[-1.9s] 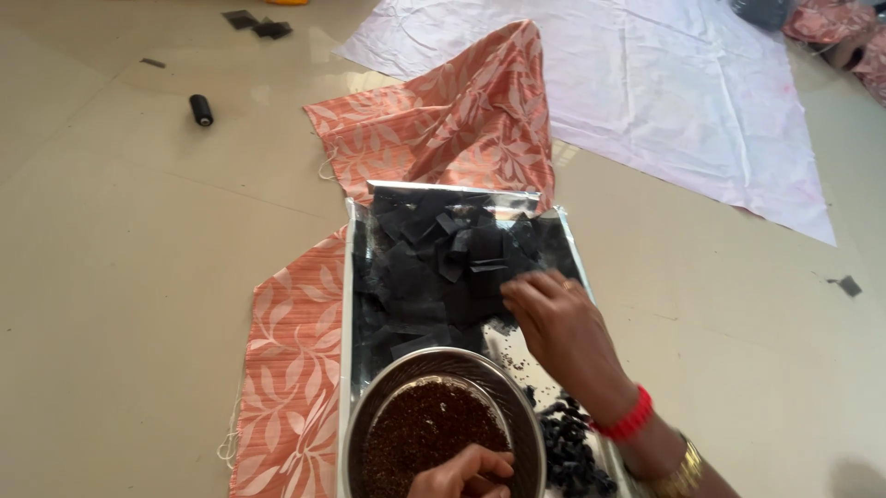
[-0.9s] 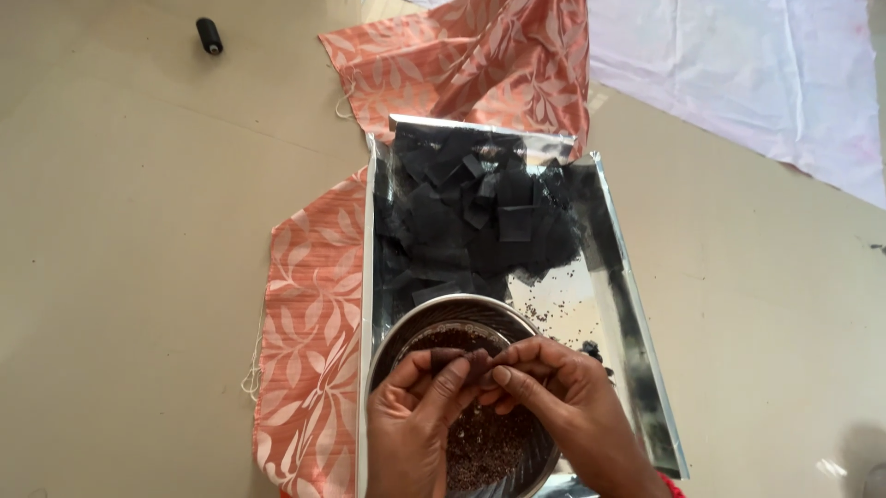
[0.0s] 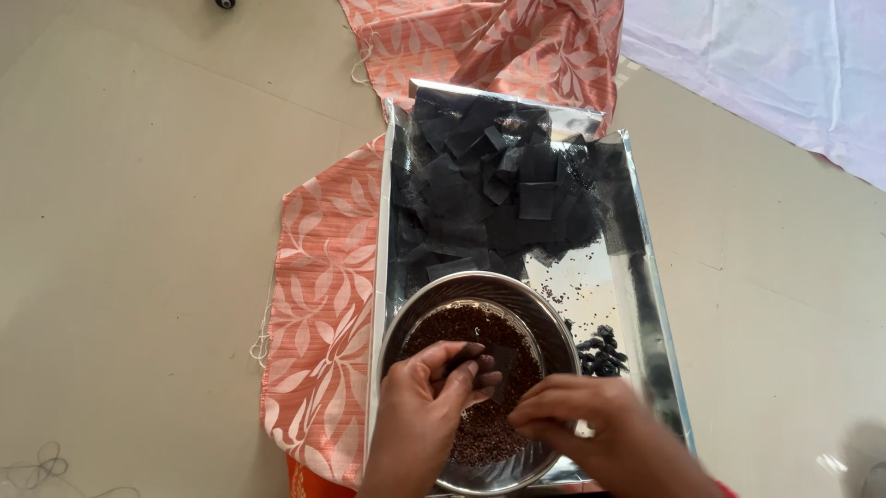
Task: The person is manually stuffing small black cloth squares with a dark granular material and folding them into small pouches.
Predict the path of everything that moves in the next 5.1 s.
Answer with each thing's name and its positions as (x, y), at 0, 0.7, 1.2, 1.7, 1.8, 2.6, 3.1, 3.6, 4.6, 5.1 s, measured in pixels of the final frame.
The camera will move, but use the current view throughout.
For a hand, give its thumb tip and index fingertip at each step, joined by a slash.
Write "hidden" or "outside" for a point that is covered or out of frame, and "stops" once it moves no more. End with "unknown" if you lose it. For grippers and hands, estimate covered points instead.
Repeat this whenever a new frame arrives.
small black cloth square: (480, 365) (502, 381) (500, 382) (502, 378) (499, 377) (506, 379) (497, 368) (491, 373) (512, 393) (503, 386)
left hand: (473, 366)/(486, 349) (503, 379)/(522, 375) (499, 377)/(517, 373) (498, 376)/(516, 365) (500, 378)/(517, 366) (494, 374)/(510, 363) (488, 370)/(501, 352) (486, 371)/(498, 364) (501, 376)/(509, 368) (506, 390)/(503, 375)
right hand: (525, 441)/(508, 423) (540, 387)/(519, 368) (540, 388)/(523, 366) (535, 402)/(530, 380) (529, 400)/(526, 376) (548, 378)/(552, 365) (532, 408)/(528, 347) (526, 396)/(518, 373) (545, 395)/(537, 381) (539, 406)/(536, 391)

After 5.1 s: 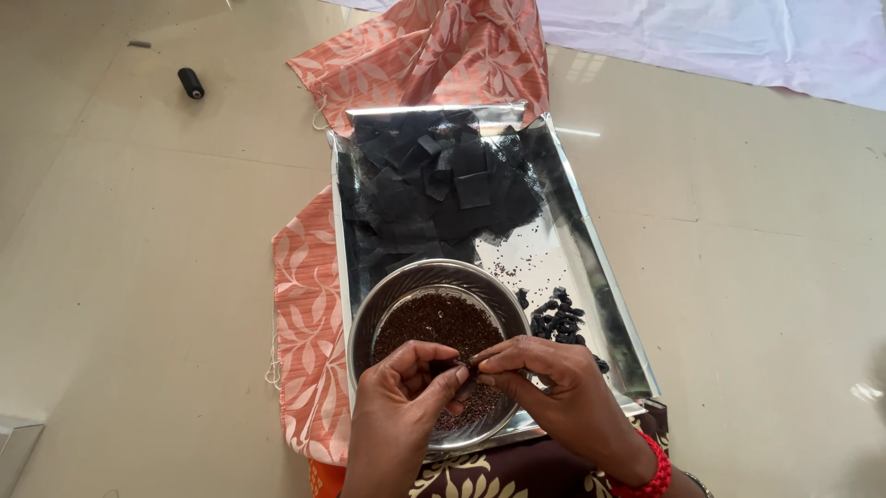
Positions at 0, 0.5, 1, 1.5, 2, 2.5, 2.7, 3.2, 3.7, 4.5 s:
small black cloth square: (458, 368) (463, 363) (465, 360) (475, 364) (486, 360) (472, 364) (480, 366) (490, 375) (493, 382) (494, 371)
left hand: (462, 371)/(461, 359) (477, 386)/(472, 350) (458, 366)/(467, 352) (469, 373)/(472, 357) (475, 378)/(482, 351) (470, 371)/(473, 362) (473, 377)/(475, 368) (471, 376)/(483, 364) (477, 380)/(489, 365) (481, 380)/(489, 367)
right hand: (492, 379)/(486, 366) (505, 366)/(496, 356) (497, 376)/(492, 366) (494, 372)/(488, 340) (503, 363)/(493, 353) (491, 375)/(480, 361) (485, 378)/(475, 362) (497, 376)/(492, 368) (497, 378)/(491, 371) (500, 373)/(491, 361)

